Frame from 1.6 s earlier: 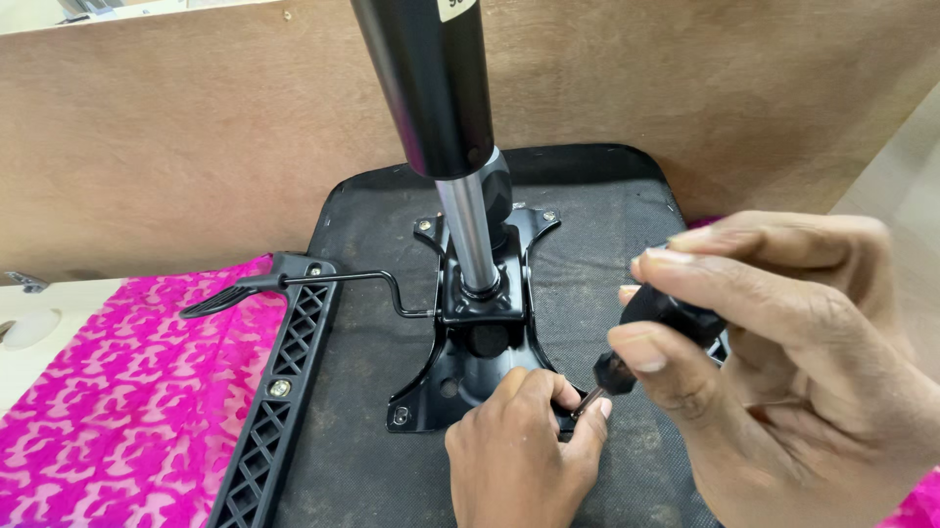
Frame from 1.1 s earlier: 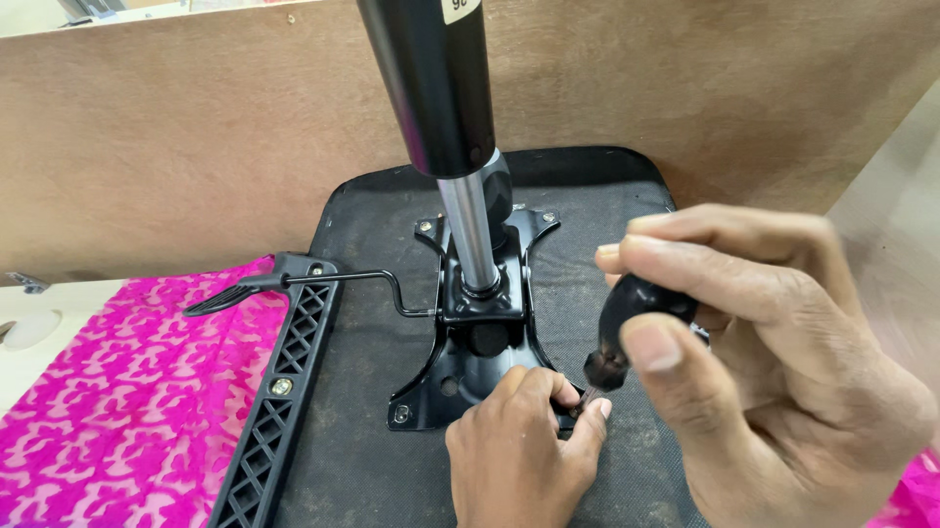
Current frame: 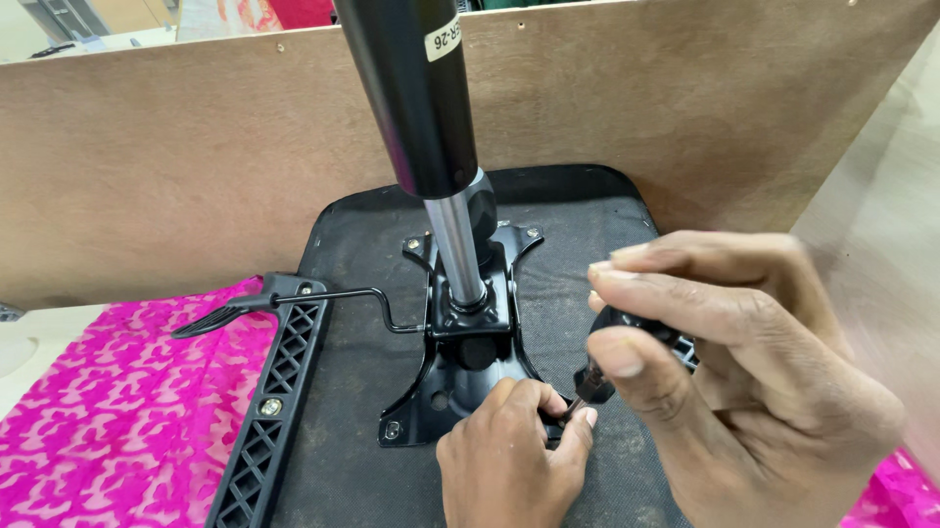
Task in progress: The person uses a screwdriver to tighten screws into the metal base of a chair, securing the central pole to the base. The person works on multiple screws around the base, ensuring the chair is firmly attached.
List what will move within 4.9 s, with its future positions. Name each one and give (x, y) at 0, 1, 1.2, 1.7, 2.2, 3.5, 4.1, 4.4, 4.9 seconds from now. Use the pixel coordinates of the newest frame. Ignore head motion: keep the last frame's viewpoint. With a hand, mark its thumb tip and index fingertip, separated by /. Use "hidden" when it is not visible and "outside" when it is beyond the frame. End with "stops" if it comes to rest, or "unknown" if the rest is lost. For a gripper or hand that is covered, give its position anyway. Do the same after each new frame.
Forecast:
black-handled screwdriver: (608, 364) (594, 348) (586, 342) (580, 342) (598, 354) (606, 350) (598, 352) (597, 355) (605, 345)
silver screw: (562, 422) hidden hidden hidden hidden (557, 430) (567, 429) (553, 441) (557, 433)
left hand: (589, 418)/(555, 409) (588, 419)/(554, 411) (587, 417)/(553, 409) (588, 418)/(554, 408) (589, 421)/(555, 412) (585, 416)/(549, 416) (603, 444)/(551, 418) (595, 471)/(551, 427) (606, 459)/(552, 424)
right hand: (601, 334)/(623, 277) (609, 333)/(630, 258) (578, 340)/(608, 267) (583, 346)/(603, 283) (606, 335)/(617, 283) (606, 307)/(634, 247) (583, 322)/(616, 256) (632, 310)/(623, 279) (647, 305)/(641, 256)

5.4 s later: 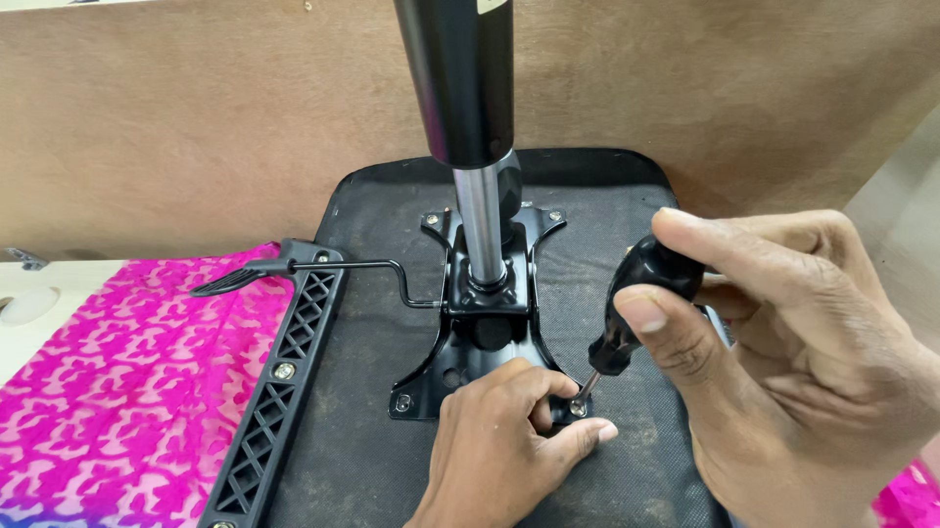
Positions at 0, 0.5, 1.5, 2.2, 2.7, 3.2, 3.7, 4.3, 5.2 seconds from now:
right hand: (631, 291)/(677, 220) (633, 299)/(673, 235) (612, 300)/(634, 244) (613, 307)/(660, 239) (629, 319)/(638, 257) (639, 319)/(660, 266) (662, 302)/(660, 251) (666, 281)/(681, 221) (617, 312)/(657, 251)

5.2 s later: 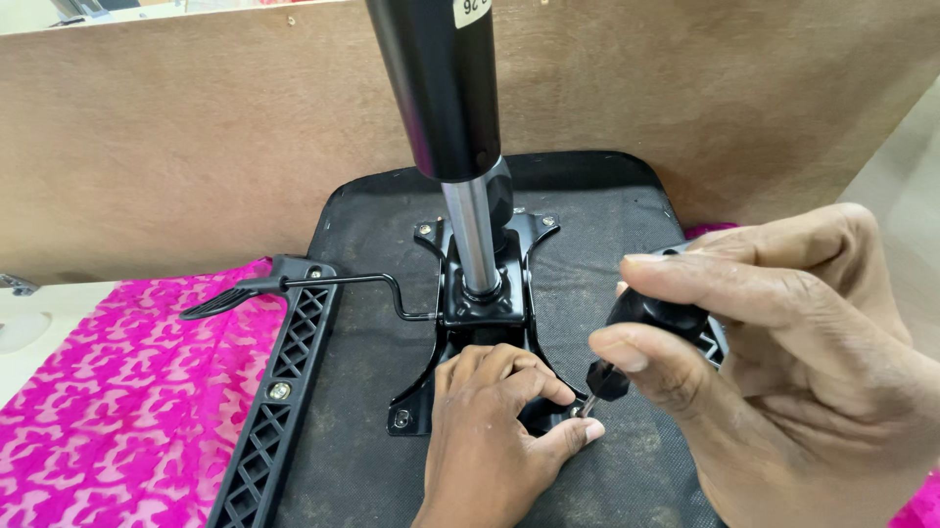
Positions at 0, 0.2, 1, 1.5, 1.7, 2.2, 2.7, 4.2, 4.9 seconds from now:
black-handled screwdriver: (626, 349) (633, 350) (614, 344) (616, 342) (620, 347) (619, 348) (615, 346) stops
right hand: (611, 322)/(650, 257) (669, 301)/(670, 261) (613, 318)/(636, 251) (661, 294)/(660, 249) (601, 348)/(645, 286) (590, 368)/(623, 289) (601, 346)/(631, 270) (590, 348)/(620, 271) (617, 352)/(624, 269)

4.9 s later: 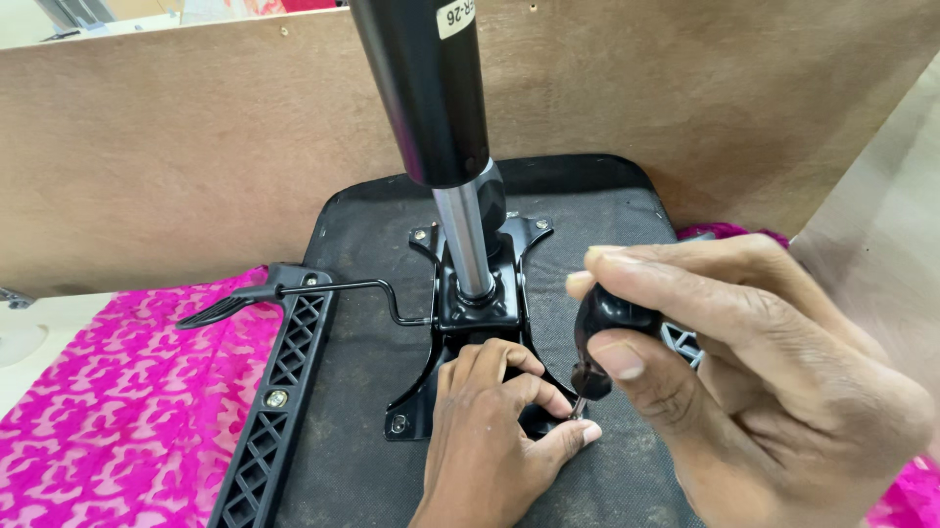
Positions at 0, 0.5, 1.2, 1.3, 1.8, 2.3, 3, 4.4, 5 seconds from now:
black-handled screwdriver: (601, 345) (641, 346) (629, 350) (626, 354) (698, 312) (718, 314) (708, 319) (602, 130) (580, 136)
silver screw: (576, 418) (581, 423) (569, 438) (565, 439) hidden hidden (492, 398) hidden hidden
left hand: (597, 439)/(561, 417) (601, 444)/(564, 408) (590, 453)/(569, 423) (581, 450)/(563, 427) (576, 429)/(547, 427) (581, 445)/(553, 443) (508, 413)/(490, 420) (438, 356)/(414, 371) (441, 356)/(417, 380)
right hand: (608, 353)/(613, 271) (678, 306)/(693, 247) (689, 304)/(675, 242) (646, 314)/(668, 245) (742, 280)/(758, 213) (770, 259)/(822, 200) (741, 270)/(789, 223) (558, 122)/(641, 23) (541, 135)/(591, 27)

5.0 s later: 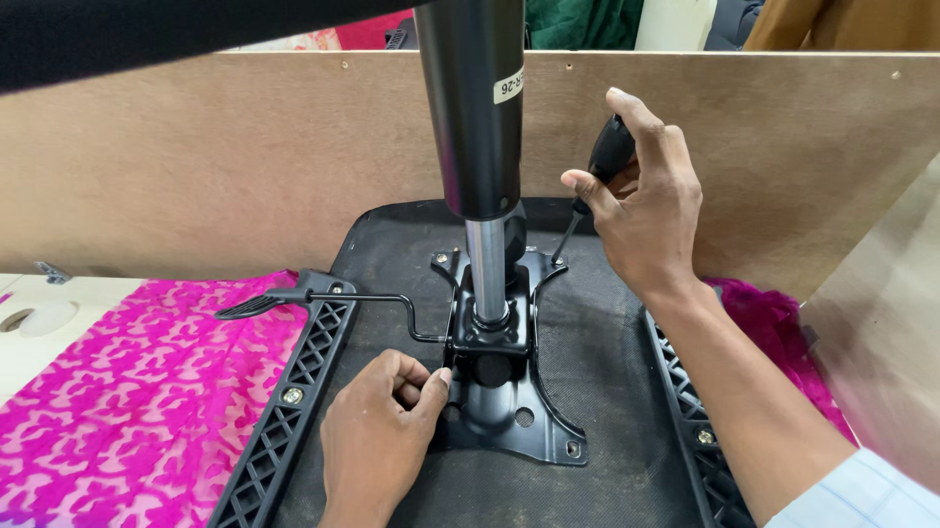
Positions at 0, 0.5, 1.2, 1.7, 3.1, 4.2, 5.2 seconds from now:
black-handled screwdriver: (595, 183) (595, 182) (589, 168) (587, 168) (591, 173) (584, 174) (579, 172)
left hand: (448, 369)/(422, 389) (448, 369)/(423, 389) (480, 339)/(445, 315) (519, 324)/(470, 292) stops
right hand: (560, 178)/(613, 93) (558, 180)/(613, 94) (579, 146)/(598, 86) (582, 125)/(598, 70) (584, 121)/(607, 85) (575, 113)/(592, 79) (566, 116)/(589, 75)

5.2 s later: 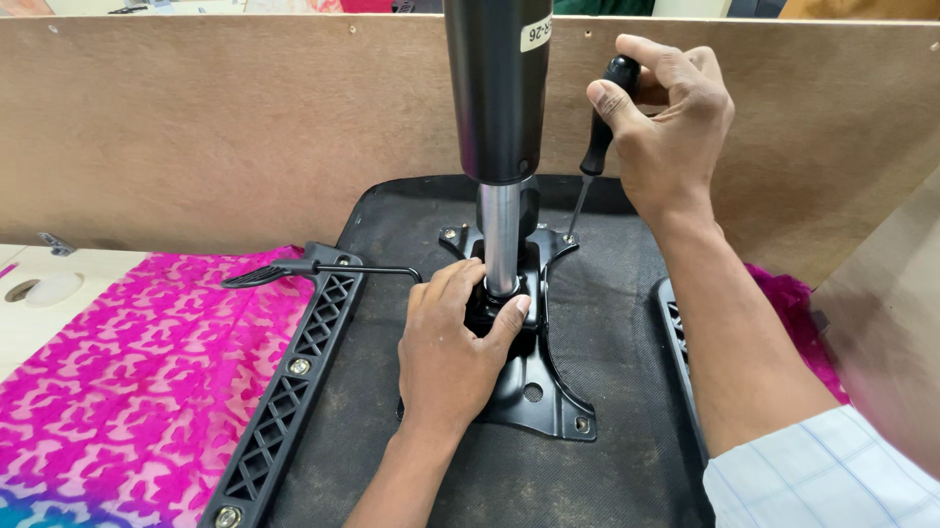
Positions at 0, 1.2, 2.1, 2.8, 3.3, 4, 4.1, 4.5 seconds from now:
black-handled screwdriver: (599, 142) (610, 143) (612, 145) (622, 142) (618, 141) stops
right hand: (588, 81)/(615, 34) (624, 82)/(635, 39) (594, 97)/(632, 45) (619, 79)/(649, 52) (607, 77)/(635, 45) (597, 84)/(638, 54) (598, 89)/(642, 53) (616, 77)/(639, 45)

